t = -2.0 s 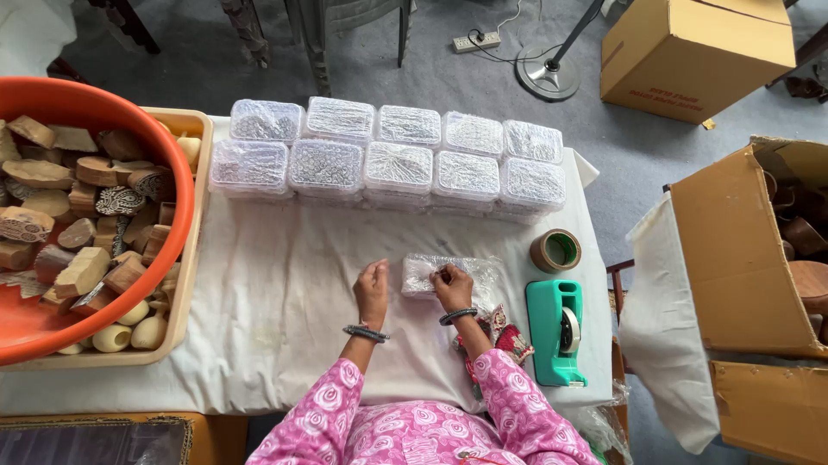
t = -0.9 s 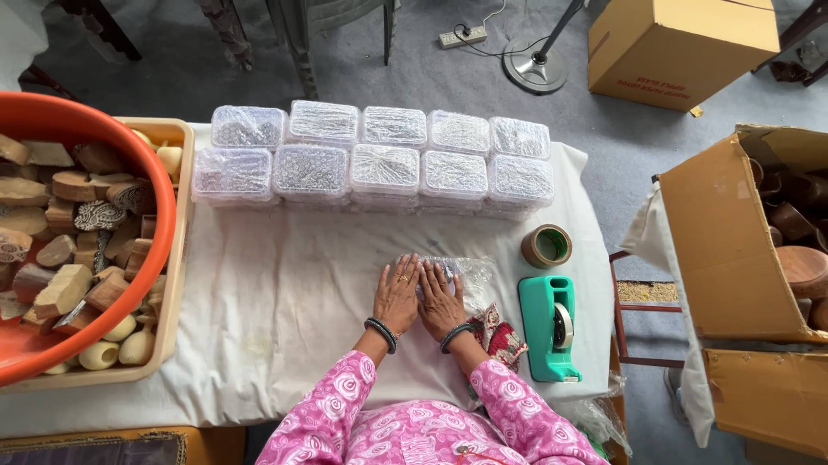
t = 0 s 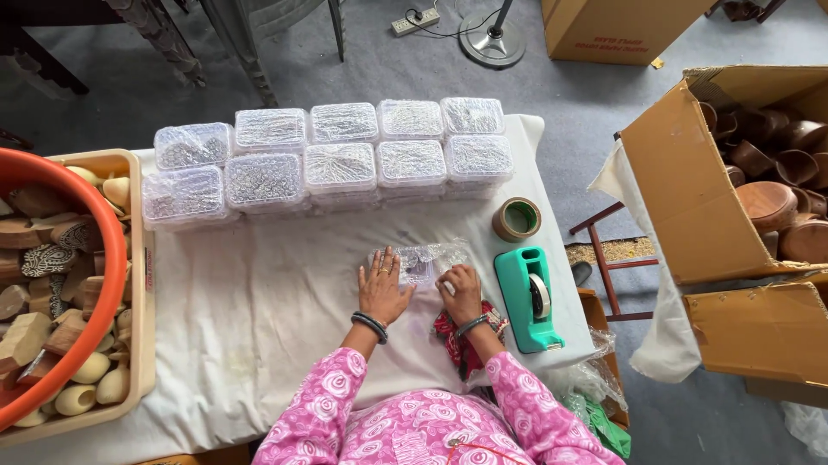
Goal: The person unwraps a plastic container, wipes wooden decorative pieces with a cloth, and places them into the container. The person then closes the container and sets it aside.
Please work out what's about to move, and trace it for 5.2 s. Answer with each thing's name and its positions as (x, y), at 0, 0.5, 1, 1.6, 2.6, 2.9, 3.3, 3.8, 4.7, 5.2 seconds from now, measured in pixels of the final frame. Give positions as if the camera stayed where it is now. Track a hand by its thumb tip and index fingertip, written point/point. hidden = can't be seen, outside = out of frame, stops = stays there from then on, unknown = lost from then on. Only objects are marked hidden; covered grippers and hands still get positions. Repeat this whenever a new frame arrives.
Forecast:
left hand: (413, 286)/(396, 254) (417, 286)/(397, 256) (417, 283)/(424, 257) (418, 283)/(422, 259) (418, 283)/(422, 258) (419, 283)/(423, 259) (418, 284)/(423, 259) (420, 284)/(405, 239) (396, 289)/(404, 265) (399, 283)/(395, 264)
right hand: (436, 284)/(441, 281) (443, 264)/(439, 242) (429, 267)/(428, 264) (435, 259)/(439, 234) (435, 269)/(451, 234) (439, 271)/(448, 257) (434, 262)/(439, 257) (425, 273)/(418, 259) (420, 270)/(414, 258) (419, 271)/(417, 257)

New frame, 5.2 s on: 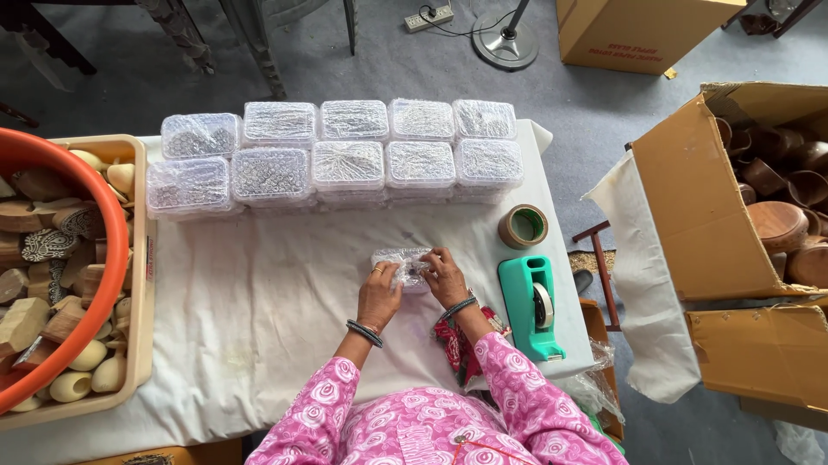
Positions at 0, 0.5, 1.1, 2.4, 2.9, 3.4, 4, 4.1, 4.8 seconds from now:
left hand: (402, 284)/(398, 264) (398, 271)/(398, 266) (423, 299)/(406, 263) (423, 310)/(417, 265) (420, 311)/(416, 266) (423, 306)/(423, 263) (415, 307)/(416, 264) stops
right hand: (422, 272)/(421, 258) (418, 268)/(414, 260) (419, 269)/(413, 260) (451, 252)/(449, 234) (425, 280)/(413, 260) (431, 268)/(433, 247) (566, 336)/(566, 332) (561, 341)/(561, 338) (558, 336)/(559, 338)

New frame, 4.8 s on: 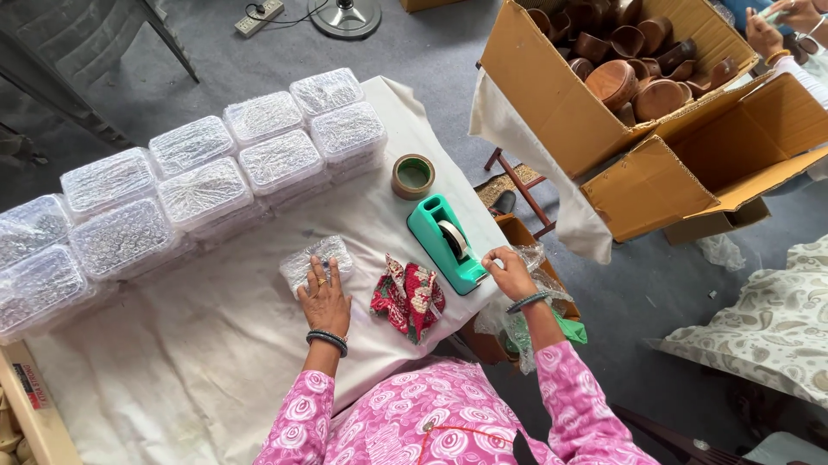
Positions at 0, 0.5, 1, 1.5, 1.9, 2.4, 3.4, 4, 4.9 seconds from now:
strip of clear tape: (480, 265) (501, 284) (487, 280) (401, 281) (318, 268) (331, 264) hidden hidden hidden
left hand: (350, 298)/(331, 258) (349, 296)/(330, 256) (350, 295)/(328, 257) (344, 290)/(334, 259) (347, 290)/(337, 262) (345, 292)/(333, 265) (341, 297)/(327, 268) (285, 277)/(293, 273) (305, 290)/(299, 297)
right hand: (482, 263)/(486, 264) (492, 289)/(493, 294) (488, 282)/(496, 291) (402, 280)/(410, 282) (312, 265)/(324, 263) (328, 263)/(338, 255) (328, 260)/(351, 245) (350, 264)/(352, 241) (341, 261)/(350, 254)

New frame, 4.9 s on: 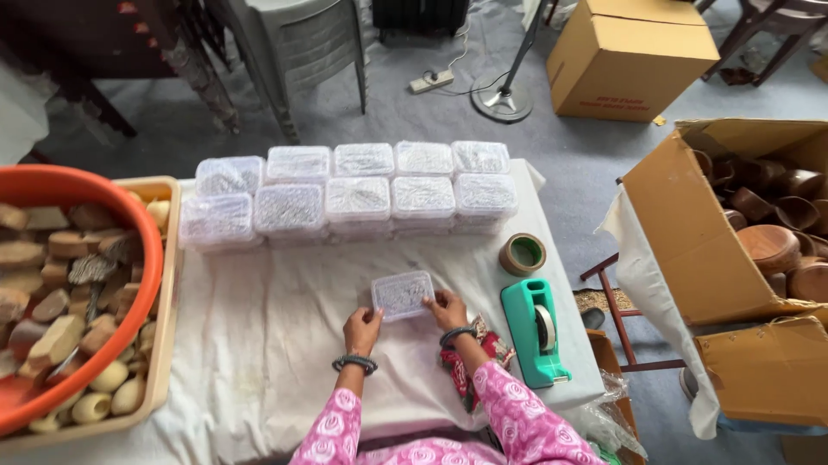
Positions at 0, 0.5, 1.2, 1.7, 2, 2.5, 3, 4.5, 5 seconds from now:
clear plastic container wrapped in film: (402, 296) (401, 298) (358, 327) (298, 241) (257, 163) (225, 160) (231, 160) (224, 174) (224, 174)
left hand: (382, 309)/(374, 313) (384, 309)/(374, 313) (339, 336)/(343, 330) (286, 332)/(305, 344) (306, 334)/(318, 351) (324, 338)/(331, 356) (318, 337)/(327, 354) outside outside
right hand: (423, 297)/(431, 295) (422, 299)/(430, 297) (387, 327)/(389, 334) (334, 245)/(336, 251) (285, 168)/(292, 178) (248, 161)/(263, 172) (267, 163)/(279, 162) unknown

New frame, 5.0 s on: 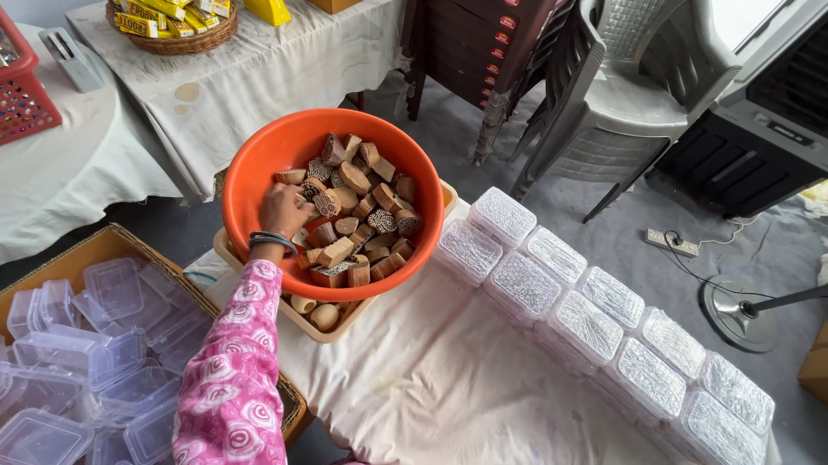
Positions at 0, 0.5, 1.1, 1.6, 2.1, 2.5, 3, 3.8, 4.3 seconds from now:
red patterned cloth: hidden hidden outside outside (545, 447) (544, 449) (542, 425) (558, 449) (544, 462)
carved wooden printing block: (298, 204) (313, 197) (437, 338) (526, 435) (515, 453) (518, 438) (527, 411) (536, 432) outside
left hand: (308, 203)/(298, 191) (324, 204)/(317, 192) (429, 321)/(448, 326) (517, 412)/(536, 415) (515, 440)/(531, 440) (519, 421)/(536, 427) (520, 392)/(538, 404) (533, 415)/(544, 444) (541, 444)/outside

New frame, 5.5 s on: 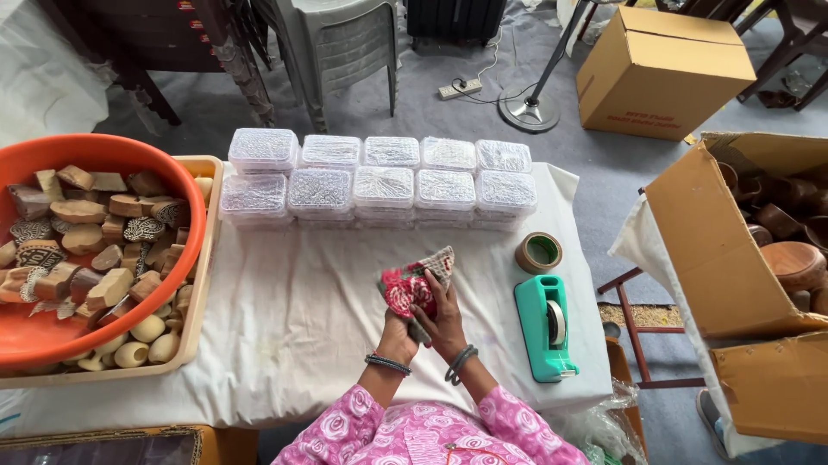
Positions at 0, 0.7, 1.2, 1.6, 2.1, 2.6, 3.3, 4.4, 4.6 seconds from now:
red patterned cloth: (414, 289) (434, 297) (425, 291) (435, 290) (434, 290) (433, 292) (435, 299) (436, 278) (424, 296)
carved wooden printing block: hidden (417, 296) (399, 290) (412, 292) (408, 294) (411, 286) (411, 290) (410, 293) hidden
left hand: (407, 287)/(415, 287) (417, 294)/(419, 281) (402, 288)/(402, 279) (409, 293)/(405, 294) (410, 290)/(410, 290) (401, 287)/(406, 282) (415, 286)/(422, 288) (407, 287)/(432, 300) (394, 280)/(419, 286)
right hand: (423, 298)/(432, 274) (431, 288)/(426, 275) (424, 295)/(428, 272) (433, 285)/(436, 282) (425, 296)/(431, 289) (427, 300)/(430, 284) (425, 294)/(424, 279) (423, 291)/(421, 278) (421, 314)/(414, 301)

